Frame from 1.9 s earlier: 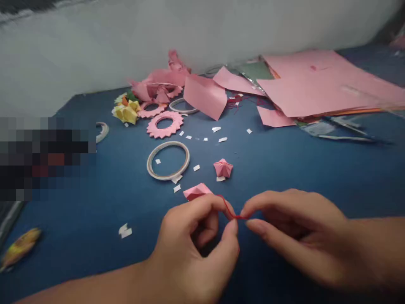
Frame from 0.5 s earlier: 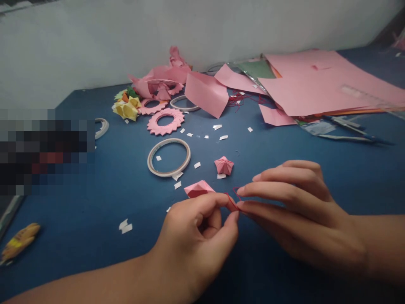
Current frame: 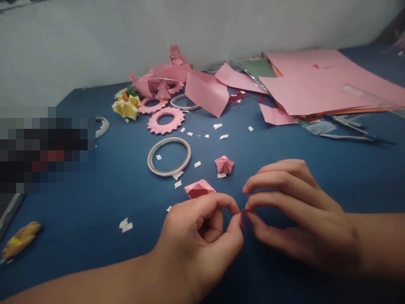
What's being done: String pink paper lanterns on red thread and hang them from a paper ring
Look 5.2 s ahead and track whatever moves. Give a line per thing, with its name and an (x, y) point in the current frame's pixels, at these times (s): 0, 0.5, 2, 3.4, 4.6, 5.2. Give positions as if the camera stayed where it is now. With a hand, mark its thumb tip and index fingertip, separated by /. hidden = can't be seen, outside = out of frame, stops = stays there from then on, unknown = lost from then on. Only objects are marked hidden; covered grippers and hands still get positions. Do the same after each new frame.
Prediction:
red thread: (243, 216) (244, 220) (236, 201) (244, 210) (245, 218) (240, 208)
left hand: (233, 219)/(238, 222) (233, 220)/(238, 223) (236, 206)/(236, 210) (240, 213)/(240, 218) (237, 225)/(241, 214) (241, 211)/(242, 216)

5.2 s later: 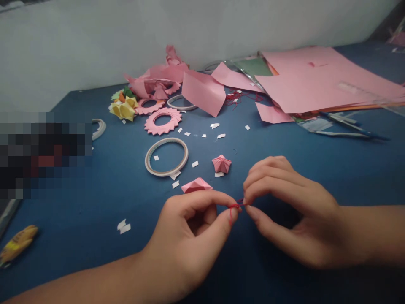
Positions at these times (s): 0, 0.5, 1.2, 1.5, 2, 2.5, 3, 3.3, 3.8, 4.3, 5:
red thread: (237, 206) (235, 204) (241, 219) (239, 215) (239, 213) (239, 216) (240, 213) (239, 209) stops
left hand: (238, 210)/(239, 215) (225, 205)/(227, 215) (235, 220)/(237, 230) (241, 219)/(238, 222) (237, 212)/(236, 220) (232, 220)/(228, 232) (243, 219)/(241, 219) (242, 211)/(236, 217) (237, 211)/(232, 218) (239, 218)/(234, 210) (228, 219)/(237, 212)
right hand: (251, 202)/(248, 209) (254, 204)/(250, 207) (250, 216)/(250, 224) (248, 215)/(251, 224) (249, 218)/(249, 223) (254, 220)/(255, 226) (254, 216)/(253, 224) (255, 216)/(254, 224) stops

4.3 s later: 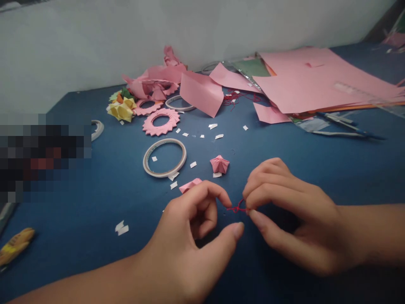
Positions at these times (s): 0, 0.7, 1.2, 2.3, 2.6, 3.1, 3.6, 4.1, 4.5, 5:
left hand: (237, 218)/(232, 210) (226, 219)/(234, 212) (226, 217)/(233, 213) (226, 213)/(237, 207) (223, 212)/(234, 205) (233, 214)/(239, 207) (229, 207)/(240, 208) (222, 203)/(230, 206) (227, 213)/(234, 217) (227, 211)/(235, 212)
right hand: (254, 211)/(251, 219) (254, 213)/(254, 221) (254, 211)/(253, 219) (261, 207)/(257, 218) (262, 206)/(258, 217) (261, 211)/(254, 220) (261, 212)/(255, 222) (260, 212)/(258, 219) (249, 213)/(249, 220) (253, 203)/(241, 209)

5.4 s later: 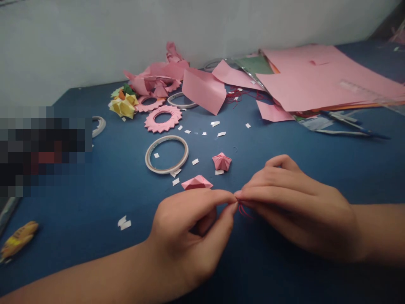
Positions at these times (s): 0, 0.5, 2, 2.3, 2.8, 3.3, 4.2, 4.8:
left hand: (230, 204)/(236, 205) (236, 208)/(243, 227) (232, 213)/(239, 231) (234, 217)/(242, 232) (231, 214)/(243, 224) (228, 209)/(237, 228) (231, 214)/(238, 232) (229, 218)/(240, 232)
right hand: (250, 197)/(238, 199) (249, 203)/(243, 205) (249, 209)/(245, 209) (249, 206)/(247, 214) (250, 205)/(249, 212) (247, 208)/(242, 209) (246, 209)/(248, 213) (247, 208)/(247, 213)

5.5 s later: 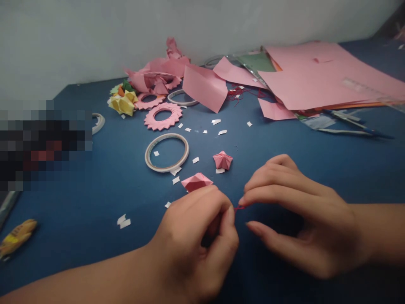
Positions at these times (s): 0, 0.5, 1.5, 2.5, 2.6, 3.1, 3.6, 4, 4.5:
red thread: (240, 208) (240, 207) (239, 206) (246, 215) (243, 213) (242, 212) (245, 207) (242, 208) (244, 202)
left hand: (226, 210)/(232, 232) (225, 213)/(233, 233) (221, 216)/(225, 240) (256, 235)/(267, 245) (248, 224)/(265, 230) (228, 211)/(243, 217) (241, 210)/(248, 232) (244, 205)/(247, 230) (243, 197)/(246, 225)
right hand: (250, 217)/(245, 211) (249, 199)/(250, 210) (251, 206)/(249, 211) (246, 193)/(245, 201) (248, 200)/(245, 206) (258, 215)/(246, 215) (255, 198)/(248, 206) (257, 212)/(239, 210) (255, 205)/(250, 199)

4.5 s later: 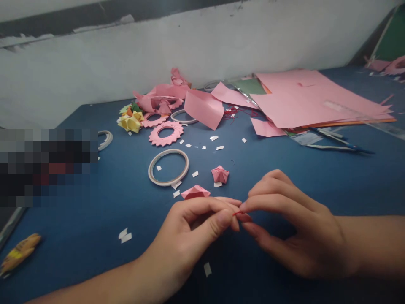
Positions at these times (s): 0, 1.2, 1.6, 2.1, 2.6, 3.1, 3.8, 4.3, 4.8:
red thread: (239, 215) (235, 213) (248, 232) (239, 225) (237, 223) (236, 216) (230, 205) (225, 212) (232, 217)
left hand: (237, 209)/(241, 236) (237, 211)/(243, 239) (245, 227)/(252, 255) (235, 218)/(243, 234) (233, 215)/(240, 234) (233, 210)/(242, 230) (210, 198)/(217, 211) (216, 209)/(221, 228) (219, 212)/(228, 231)
right hand: (249, 217)/(243, 211) (249, 215)/(236, 210) (246, 233)/(253, 240) (245, 227)/(242, 232) (243, 225)/(240, 224) (244, 218)/(240, 223) (254, 209)/(249, 214) (249, 215)/(237, 208) (239, 222)/(237, 225)

